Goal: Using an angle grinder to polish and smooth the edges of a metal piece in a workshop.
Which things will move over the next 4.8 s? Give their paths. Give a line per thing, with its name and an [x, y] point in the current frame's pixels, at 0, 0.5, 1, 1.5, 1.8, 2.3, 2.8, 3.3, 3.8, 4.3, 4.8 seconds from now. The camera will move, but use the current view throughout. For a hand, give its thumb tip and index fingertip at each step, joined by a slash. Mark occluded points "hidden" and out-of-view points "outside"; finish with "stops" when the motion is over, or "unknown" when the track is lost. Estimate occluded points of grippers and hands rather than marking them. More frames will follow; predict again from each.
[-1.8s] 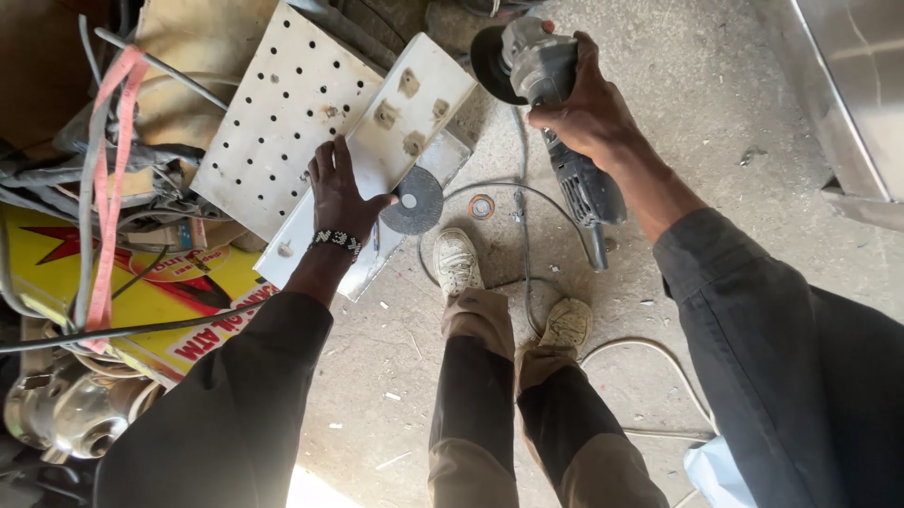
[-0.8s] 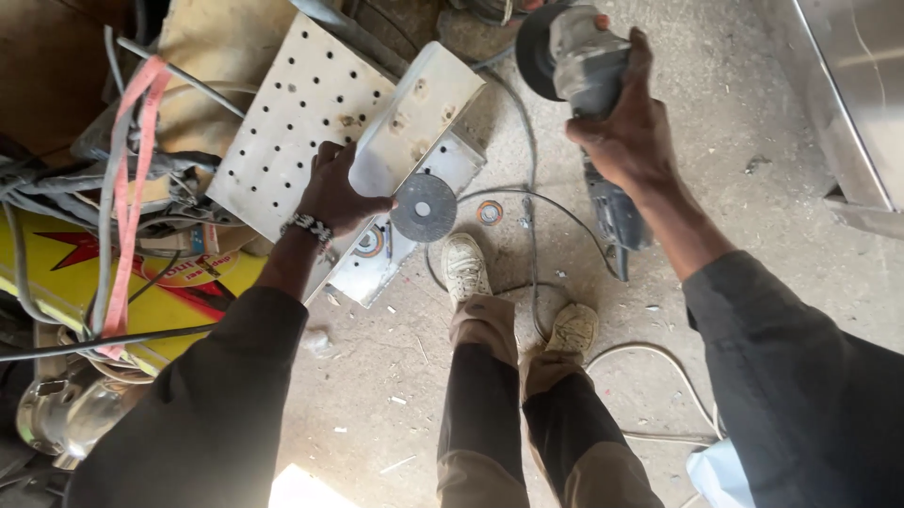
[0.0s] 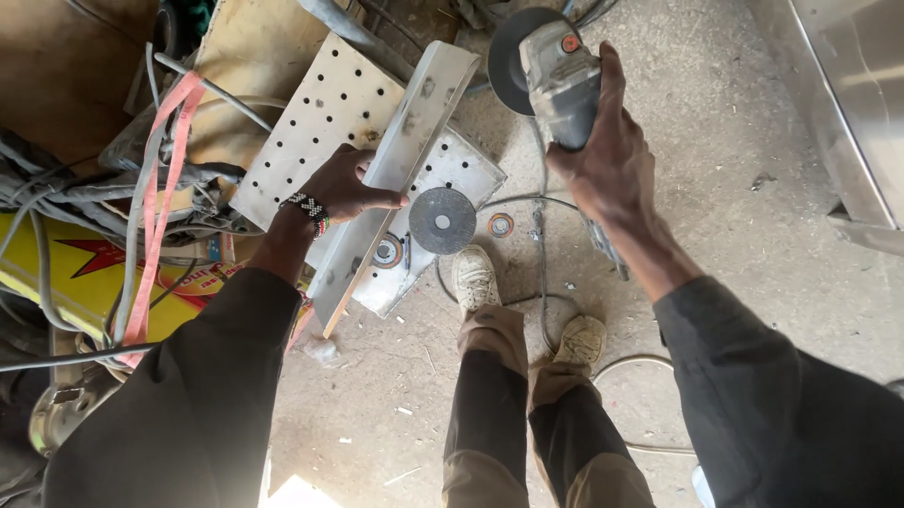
angle grinder: [572, 113] [535, 130] [618, 153] [574, 152] [568, 162] [570, 160] [560, 129] [558, 119] [576, 131] [577, 134] [639, 191]
long metal channel with weld marks: [391, 183] [389, 183] [384, 175] [409, 187] [413, 188] [412, 185] [410, 172] [411, 180] [409, 179] [409, 184] [387, 169]
left hand: [406, 201]/[373, 153] [415, 203]/[373, 151] [398, 194]/[352, 144] [397, 201]/[397, 196] [391, 211]/[401, 194] [397, 208]/[403, 196] [403, 199]/[391, 178] [410, 206]/[390, 169] [407, 202]/[389, 172] [409, 206]/[390, 168] [414, 213]/[391, 159]
right hand: [554, 149]/[614, 46] [527, 166]/[571, 65] [593, 182]/[658, 81] [556, 177]/[608, 77] [553, 204]/[590, 87] [563, 202]/[585, 87] [534, 143]/[599, 57] [541, 148]/[588, 60] [552, 148]/[616, 61] [560, 154]/[604, 63] [605, 191]/[657, 128]

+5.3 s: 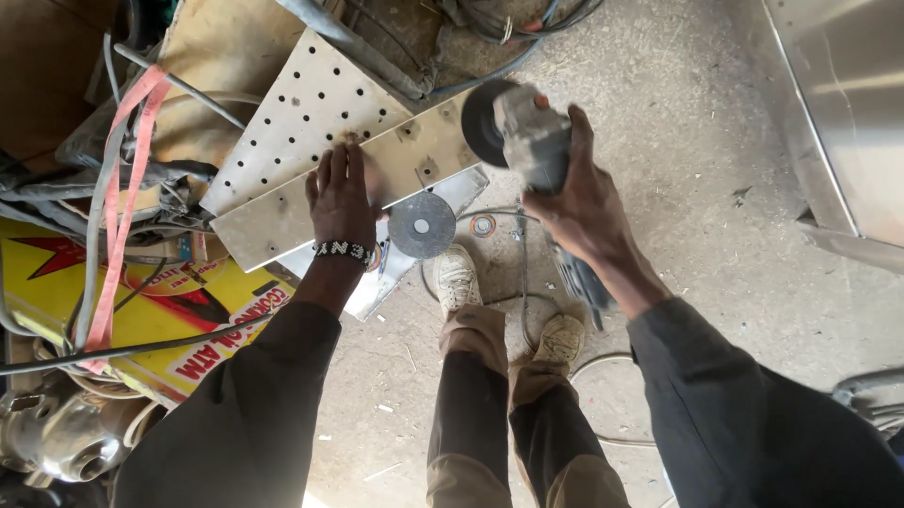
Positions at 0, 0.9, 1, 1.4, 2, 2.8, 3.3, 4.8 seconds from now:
angle grinder: [545, 169] [553, 169] [551, 155] [594, 227] [523, 126] [521, 140] [599, 230] [600, 218]
long metal channel with weld marks: [353, 181] [351, 175] [351, 180] [351, 175] [325, 138] [323, 146] [365, 180] [386, 167]
left hand: [380, 214]/[354, 144] [376, 210]/[349, 140] [377, 212]/[349, 141] [370, 210]/[343, 142] [321, 137]/[327, 112] [328, 157]/[325, 125] [377, 151]/[389, 149] [358, 202]/[352, 193]
right hand: [526, 204]/[565, 107] [515, 191]/[567, 103] [504, 166]/[556, 86] [551, 227]/[583, 164] [484, 126]/[540, 84] [485, 149]/[538, 93] [560, 227]/[613, 183] [552, 241]/[609, 142]

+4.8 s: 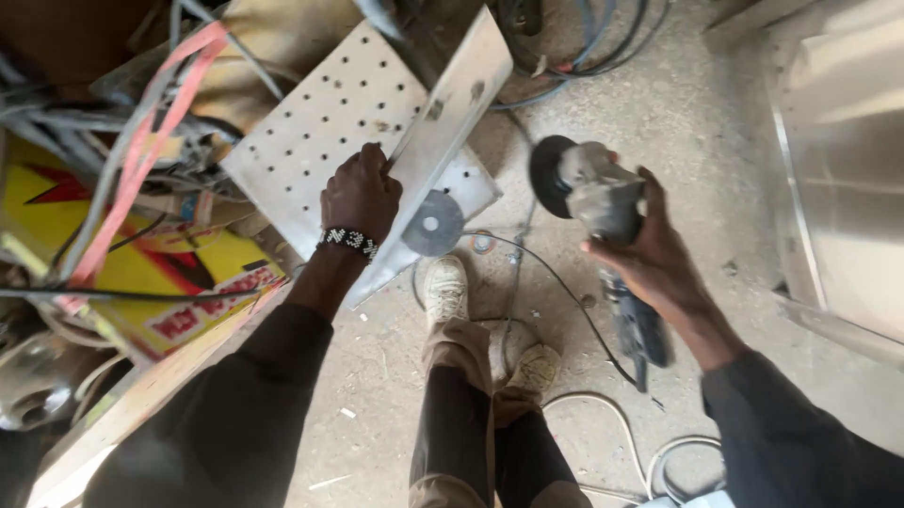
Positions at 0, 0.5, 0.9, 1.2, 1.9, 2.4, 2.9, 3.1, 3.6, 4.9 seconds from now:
angle grinder: [614, 233] [598, 169] [579, 132] [542, 148] [561, 127] [470, 221] [445, 251] [419, 278] [385, 321] [518, 261]
long metal channel with weld marks: [417, 155] [426, 140] [429, 142] [425, 142] [428, 154] [424, 154] [422, 166] [423, 169] [425, 161] [441, 139]
left hand: [384, 183]/[379, 174] [389, 161]/[387, 148] [380, 175]/[395, 155] [379, 178]/[398, 150] [384, 193]/[407, 161] [393, 183]/[407, 161] [382, 181]/[402, 153] [383, 175]/[403, 153] [386, 165]/[405, 144] [407, 122]/[409, 107]
right hand: [568, 245]/[632, 166] [573, 198]/[625, 104] [559, 158]/[619, 63] [542, 194]/[575, 91] [564, 178]/[597, 57] [492, 260]/[479, 173] [460, 292]/[445, 201] [438, 315]/[416, 230] [393, 352]/[372, 276] [533, 296]/[519, 215]

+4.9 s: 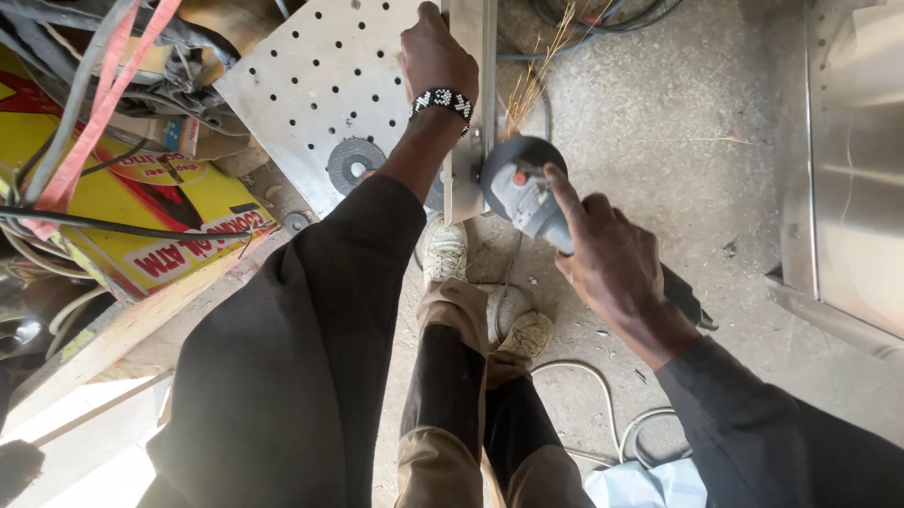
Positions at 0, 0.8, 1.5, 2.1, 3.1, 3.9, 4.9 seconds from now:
angle grinder: [551, 219] [568, 253] [548, 251] [562, 245] [564, 170] [586, 116] [611, 99]
left hand: [438, 55]/[442, 36] [436, 70]/[430, 69] [444, 78]/[427, 81] [451, 90]/[426, 97] [450, 89]/[437, 88] [447, 99]/[449, 85] [451, 116]/[454, 96]
right hand: [560, 258]/[561, 168] [562, 292]/[588, 205] [551, 287]/[570, 212] [553, 287]/[588, 203] [574, 217]/[579, 114] [593, 157]/[597, 61] [620, 145]/[623, 50]

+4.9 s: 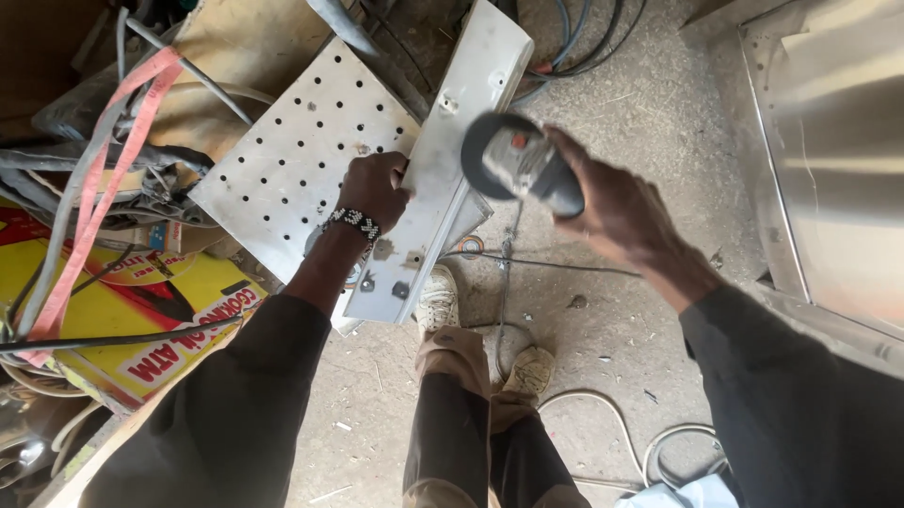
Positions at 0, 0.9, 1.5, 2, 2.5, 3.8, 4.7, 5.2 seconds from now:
angle grinder: [548, 176] [557, 178] [528, 306] [580, 178] [542, 182] [589, 409] [619, 415] [614, 403]
long metal channel with weld marks: [438, 167] [442, 194] [445, 194] [434, 219] [437, 223] [440, 190] [401, 179] [400, 182]
left hand: [409, 195]/[409, 176] [419, 217]/[417, 196] [418, 220]/[414, 205] [420, 215]/[418, 227] [418, 215]/[420, 219] [418, 170]/[423, 186] [435, 209]/[420, 201] [412, 207]/[420, 212]
right hand: [564, 217]/[550, 133] [551, 221]/[571, 133] [528, 349]/[536, 259] [554, 222]/[601, 117] [510, 223]/[560, 119] [569, 454]/[605, 356] [593, 435]/[641, 350] [586, 422]/[630, 343]

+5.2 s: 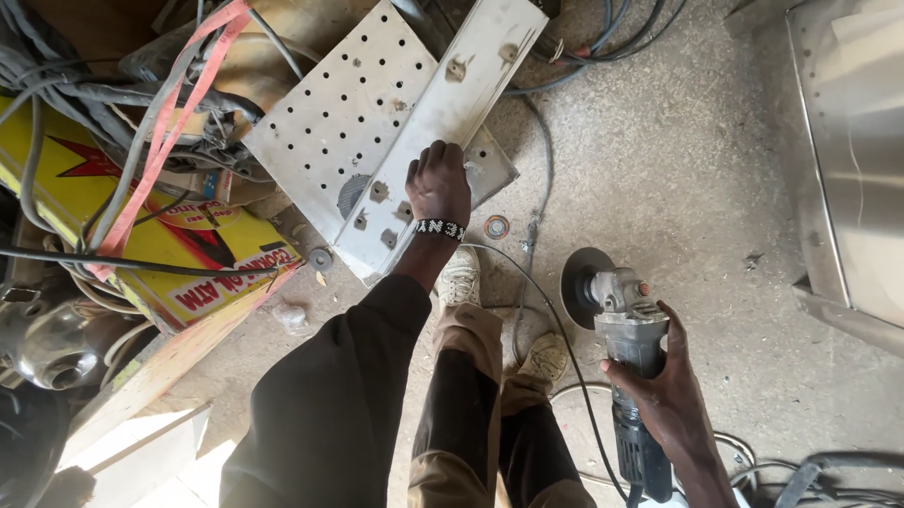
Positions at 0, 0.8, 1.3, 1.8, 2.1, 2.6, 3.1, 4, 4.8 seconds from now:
angle grinder: [633, 353] [647, 344] [692, 340] [696, 330] [681, 308] [683, 295] [648, 246] [521, 155] [538, 69]
long metal channel with weld marks: [441, 138] [443, 131] [437, 154] [459, 153] [457, 152] [457, 157] [448, 161] [457, 123] [464, 110]
left hand: [450, 163]/[457, 168] [418, 141]/[398, 131] [453, 128]/[475, 124] [466, 151]/[483, 140] [510, 169]/[500, 186] [497, 158]/[495, 168] [463, 246]/[461, 260] [429, 222]/[426, 216] [425, 225]/[427, 219]
right hand: [603, 366]/[653, 299] [616, 353]/[664, 288] [665, 347]/[724, 296] [670, 335]/[718, 289] [650, 314]/[699, 267] [655, 302]/[697, 253] [618, 265]/[661, 203] [538, 199]/[527, 114] [556, 129]/[552, 8]

